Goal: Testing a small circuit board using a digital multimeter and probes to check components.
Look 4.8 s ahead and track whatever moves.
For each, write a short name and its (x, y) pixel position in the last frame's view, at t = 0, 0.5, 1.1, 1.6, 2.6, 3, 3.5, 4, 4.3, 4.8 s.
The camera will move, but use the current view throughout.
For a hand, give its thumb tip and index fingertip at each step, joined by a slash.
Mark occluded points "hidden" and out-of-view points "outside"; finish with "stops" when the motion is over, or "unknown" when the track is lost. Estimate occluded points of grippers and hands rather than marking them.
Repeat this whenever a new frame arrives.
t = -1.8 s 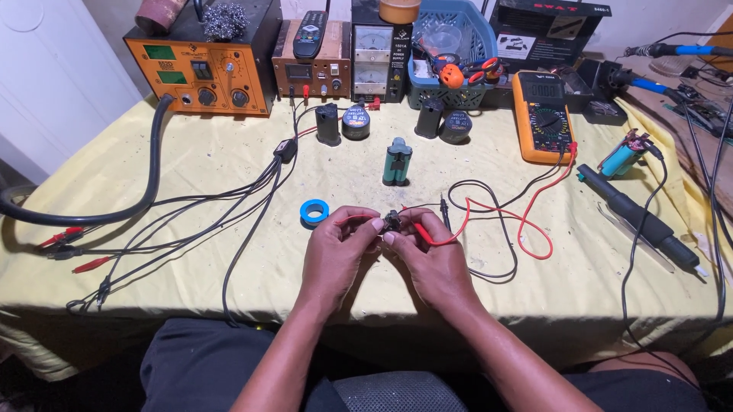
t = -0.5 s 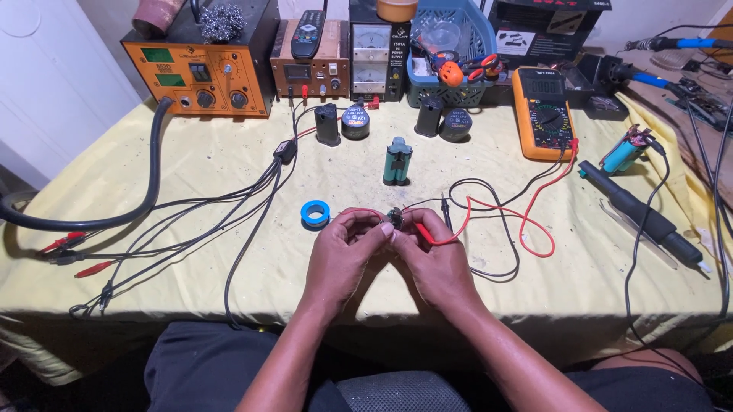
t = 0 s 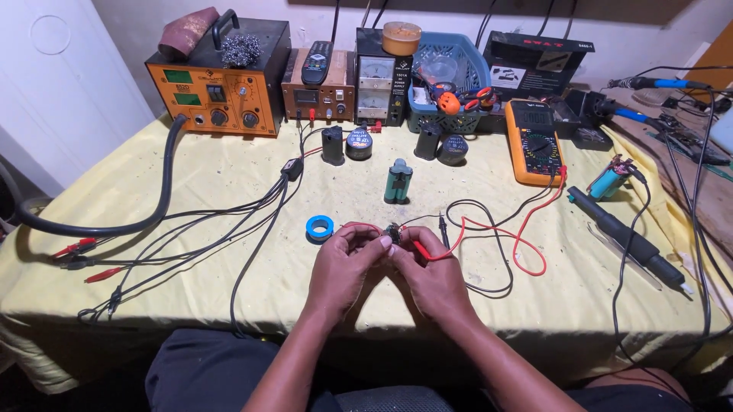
left hand: (390, 239)/(382, 234) (390, 239)/(382, 234) (392, 242)/(384, 235) (396, 245)/(387, 231) (381, 238)/(384, 235) (386, 237)/(387, 235) (381, 241)/(384, 237) (375, 241)/(381, 233) (376, 239)/(377, 231) (380, 237)/(378, 230)

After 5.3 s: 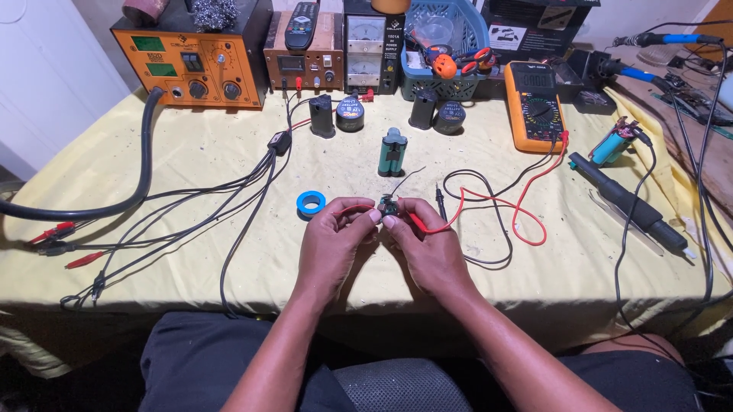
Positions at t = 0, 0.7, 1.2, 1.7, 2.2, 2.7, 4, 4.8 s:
right hand: (387, 217)/(391, 206) (383, 221)/(387, 209) (386, 223)/(391, 213) (385, 228)/(391, 217) (381, 226)/(389, 209) (383, 226)/(391, 210) (388, 212)/(393, 205) (403, 206)/(391, 213)

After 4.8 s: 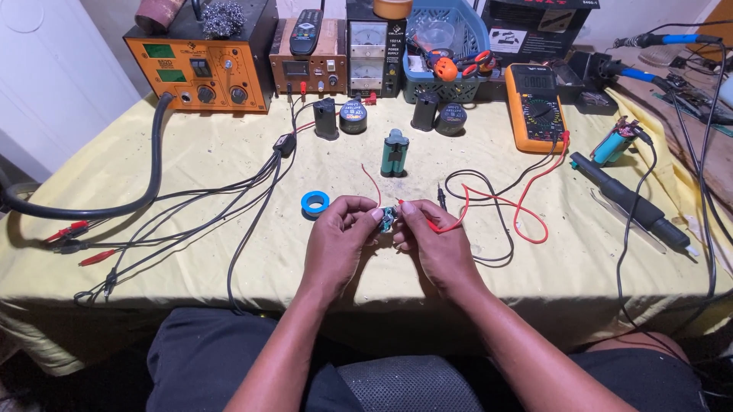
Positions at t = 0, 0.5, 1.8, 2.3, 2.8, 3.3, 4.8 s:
small circuit board with wires: (387, 219) (395, 227) (385, 218) (377, 213) (380, 217) (379, 217) (375, 210)
red multimeter probe: (427, 222) (428, 219) (441, 216) (431, 221) stops
left hand: (379, 212)/(375, 206) (389, 220)/(395, 207) (370, 213)/(375, 205) (365, 211)/(367, 202) (388, 223)/(375, 204) (387, 221)/(383, 204) (367, 212)/(364, 190)
right hand: (405, 204)/(393, 212) (402, 209)/(400, 214) (411, 211)/(411, 202) (404, 215)/(398, 209) stops

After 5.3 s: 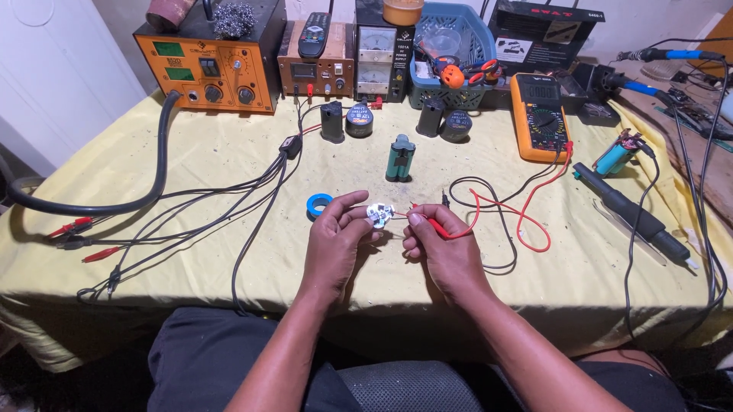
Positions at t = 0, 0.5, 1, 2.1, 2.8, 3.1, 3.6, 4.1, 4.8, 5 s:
small circuit board with wires: (379, 214) (380, 217) (384, 219) (388, 227) stops
red multimeter probe: (436, 225) (440, 225) (446, 224) (476, 202) (488, 198) (495, 195) (496, 195) (438, 214) (435, 220) (432, 220)
left hand: (372, 223)/(368, 195) (370, 222)/(375, 197) (375, 226)/(379, 200) (375, 233)/(381, 210) (381, 235)/(387, 214) (381, 236)/(387, 215) (381, 237)/(385, 213) (382, 237)/(381, 206) stops
right hand: (412, 217)/(405, 213) (418, 214)/(411, 209) (417, 218)/(413, 209) (465, 204)/(459, 193) (484, 191)/(476, 192) (499, 187)/(486, 191) (500, 188)/(488, 190) (430, 212)/(422, 208) (428, 218)/(419, 212) (424, 218)/(415, 211)

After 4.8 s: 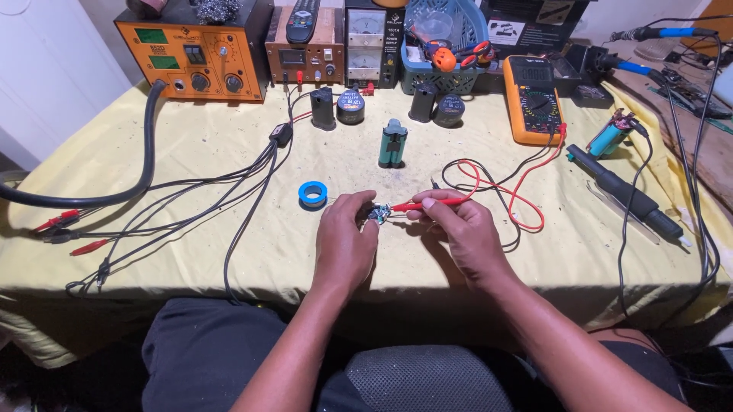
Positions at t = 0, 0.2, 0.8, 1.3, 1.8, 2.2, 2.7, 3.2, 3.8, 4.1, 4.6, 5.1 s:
right hand: (420, 201)/(410, 196) (415, 201)/(406, 195) (407, 203)/(396, 197) (415, 201)/(404, 198) (418, 195)/(408, 190) (405, 197)/(395, 193) (404, 204)/(394, 203) (418, 197)/(408, 193) (404, 205)/(394, 203) (412, 199)/(401, 197) (413, 192)/(403, 188) (412, 201)/(401, 199)

